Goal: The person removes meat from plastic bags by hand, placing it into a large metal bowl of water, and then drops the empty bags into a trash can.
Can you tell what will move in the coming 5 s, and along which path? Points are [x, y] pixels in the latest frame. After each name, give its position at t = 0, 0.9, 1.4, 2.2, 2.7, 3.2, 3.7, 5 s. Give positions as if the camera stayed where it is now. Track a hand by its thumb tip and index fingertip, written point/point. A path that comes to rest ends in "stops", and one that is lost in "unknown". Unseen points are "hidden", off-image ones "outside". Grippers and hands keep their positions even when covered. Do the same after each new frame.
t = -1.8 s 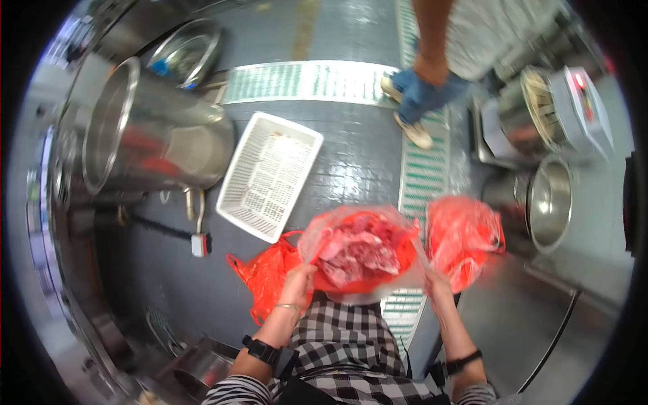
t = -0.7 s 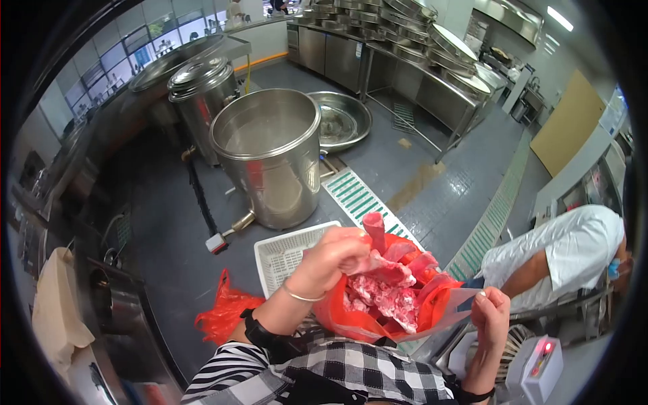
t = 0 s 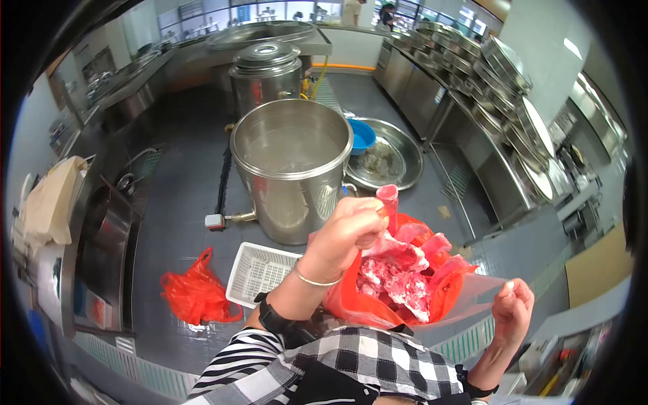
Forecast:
red plastic bag: [390, 283] [415, 244] [390, 179] [345, 187] [345, 184] [343, 185] [341, 186] [335, 203]
clear plastic bag with red print: [410, 289] [422, 241] [395, 178] [348, 187] [346, 187] [345, 188] [344, 191] [336, 206]
pile of raw meaty bones: [400, 271] [416, 235] [385, 171] [313, 156] [310, 144] [299, 154] [317, 136] hidden
left hand: [378, 223]/[369, 229] [395, 231]/[395, 235] [326, 161]/[334, 178] [247, 140]/[253, 146] [282, 146]/[284, 151] [326, 176]/[302, 166] [299, 177]/[282, 172] unknown
right hand: [509, 295]/[508, 293] [477, 181]/[472, 179] [403, 114]/[397, 115] [327, 120]/[323, 113] [330, 143]/[323, 142] [318, 143]/[313, 143] [341, 135]/[333, 139] [391, 180]/[378, 189]

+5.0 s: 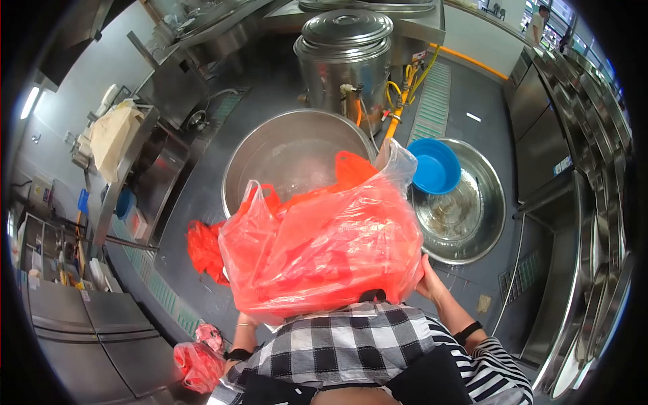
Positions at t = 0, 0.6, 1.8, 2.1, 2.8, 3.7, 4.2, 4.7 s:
red plastic bag: [324, 248] [325, 249] [323, 247] [327, 254] [324, 249] [299, 228] [279, 215] [249, 201]
clear plastic bag with red print: [324, 253] [327, 274] [324, 251] [328, 262] [324, 257] [299, 228] [284, 220] [262, 231]
pile of raw meaty bones: hidden [308, 184] [293, 183] [299, 184] [296, 183] hidden hidden hidden
right hand: [424, 254]/[402, 255] [423, 273]/[410, 277] [415, 262]/[419, 257] [420, 276]/[424, 267] [419, 266]/[422, 263] [402, 205]/[398, 217] [385, 167]/[390, 182] [386, 192]/[393, 206]

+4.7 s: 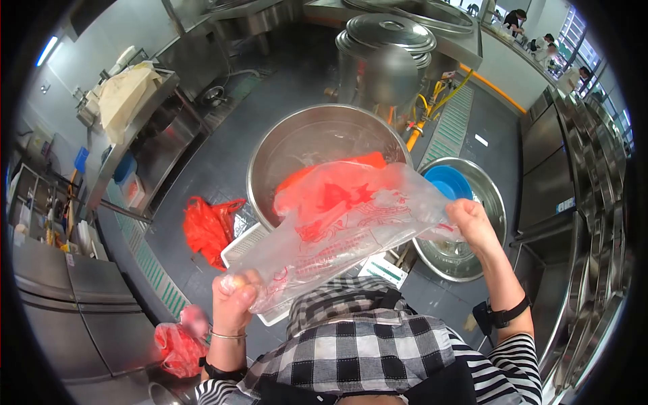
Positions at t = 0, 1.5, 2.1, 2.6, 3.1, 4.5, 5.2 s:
red plastic bag: [329, 192] [355, 188] [350, 177] [340, 166] [326, 113] [359, 218] [370, 203]
clear plastic bag with red print: [339, 228] [278, 193] [297, 132] [288, 120] [251, 169] [291, 200] [305, 190]
pile of raw meaty bones: hidden hidden hidden hidden [349, 208] hidden [343, 181]
left hand: [249, 286]/[247, 294] [353, 209]/[349, 208] [319, 145]/[321, 148] [294, 141]/[294, 140] [215, 77]/[221, 79] [269, 291]/[271, 284] [387, 237]/[371, 224]
right hand: [450, 206]/[454, 220] [370, 203]/[372, 195] [397, 182]/[391, 166] [389, 155]/[385, 147] [390, 32]/[383, 29] [390, 156]/[382, 153] [377, 221]/[373, 218]

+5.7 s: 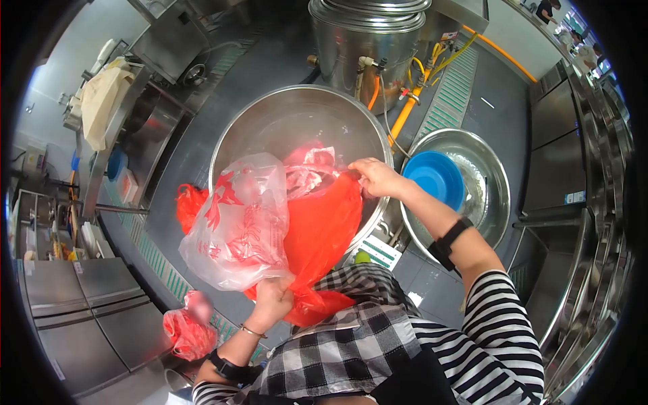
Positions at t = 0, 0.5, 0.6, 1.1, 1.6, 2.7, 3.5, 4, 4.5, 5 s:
red plastic bag: [319, 243] [301, 248] [302, 247] [276, 255] [228, 295] [155, 346] [212, 325] [234, 322] [246, 322] [242, 317]
clear plastic bag with red print: [240, 223] [232, 220] [233, 219] [217, 210] [201, 227] [170, 263] [186, 304] [203, 306] [215, 307] [208, 309]
pile of raw meaty bones: [309, 170] [309, 176] [310, 174] [315, 180] [303, 193] stops
flat triangular shoulder bone: hidden hidden hidden hidden [377, 184] [361, 151] [372, 139] [377, 173] [364, 181] [283, 137]
long curved rib bone: [319, 170] [314, 177] [314, 173] [319, 204] hidden [319, 172] stops
left hand: [285, 291]/[296, 282] [253, 300]/[267, 294] [255, 298]/[268, 292] [204, 288]/[213, 282] [157, 299]/[155, 291] [118, 391]/[110, 382] [175, 345]/[173, 337] [206, 351]/[202, 342] [219, 349]/[217, 342] [220, 341]/[216, 332]
right hand: [365, 178]/[351, 166] [347, 192]/[352, 188] [348, 195]/[360, 189] [355, 226]/[365, 223] [310, 320]/[303, 303] [366, 170]/[363, 155] [360, 152]/[358, 149] [370, 169]/[371, 166] [366, 184]/[373, 170] [337, 132]/[334, 107]

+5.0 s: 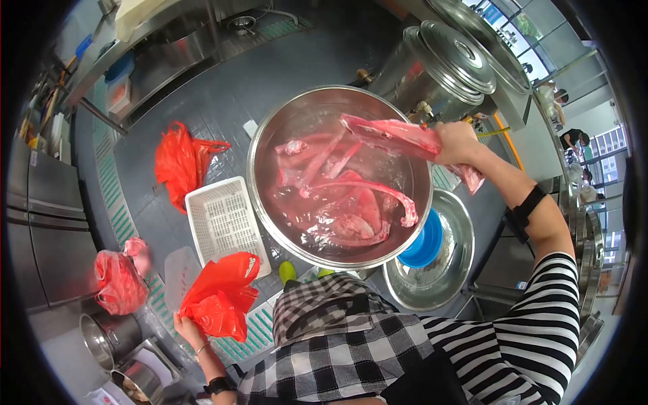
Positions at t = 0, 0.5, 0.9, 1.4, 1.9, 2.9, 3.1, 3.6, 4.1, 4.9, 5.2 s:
red plastic bag: [221, 296] [228, 309] [231, 318] [231, 306] [233, 308] [233, 320] [233, 309] [238, 310] [241, 306] [243, 299] [239, 291]
clear plastic bag with red print: [181, 273] [191, 282] [200, 287] [195, 282] [195, 287] [197, 296] [194, 289] [208, 283] [200, 279] [204, 278] [203, 273]
flat triangular shoulder bone: [405, 140] [344, 147] stops
long curved rib bone: [370, 185] [370, 185] [370, 185] [365, 187] [352, 162] [361, 172] [397, 169] [398, 175] [415, 170] [467, 188] [423, 203]
left hand: [186, 316]/[183, 305] [194, 338]/[192, 330] [196, 339]/[194, 331] [194, 332]/[194, 324] [198, 332]/[195, 322] [202, 341]/[199, 333] [200, 331]/[198, 322] [203, 334]/[202, 326] [206, 329]/[205, 320] [213, 318]/[212, 309] [209, 315]/[208, 304]
right hand: [441, 161]/[443, 141] [379, 148]/[375, 138] [375, 150]/[377, 143] [383, 199]/[389, 189] [367, 187]/[371, 185] [361, 188]/[360, 189] [392, 192]/[393, 195] [396, 171]/[397, 180] [412, 167]/[409, 159] [460, 187]/[453, 169] [412, 199]/[406, 187]

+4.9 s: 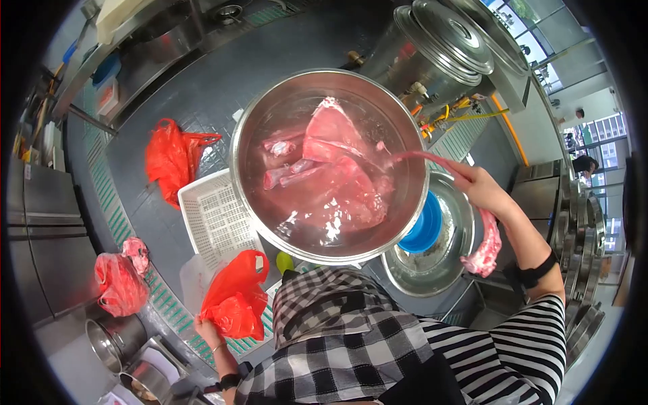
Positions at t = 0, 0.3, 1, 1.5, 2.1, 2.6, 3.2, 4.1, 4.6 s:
red plastic bag: [236, 297] [233, 289] [230, 298] [229, 308] [218, 289] [243, 284] [210, 244] [125, 183] [111, 197]
clear plastic bag with red print: [195, 278] [196, 273] [196, 278] [196, 285] [181, 284] [206, 254] [187, 220] [119, 170] [106, 194]
long curved rib bone: [464, 180] [417, 193] [359, 203] [369, 219] [364, 220] hidden hidden hidden hidden
left hand: [207, 318]/[206, 309] [204, 315]/[202, 304] [201, 325]/[198, 314] [201, 329]/[199, 320] [185, 325]/[181, 315] [267, 337]/[264, 328] [186, 379]/[184, 375] [115, 326]/[115, 322] [120, 298]/[121, 297]
right hand: [456, 179]/[448, 158] [405, 189]/[398, 176] [362, 179]/[366, 182] [367, 213]/[374, 197] [358, 208]/[360, 203] [238, 294]/[233, 285] [177, 262]/[176, 255] [108, 224]/[111, 213] [132, 267]/[133, 264]

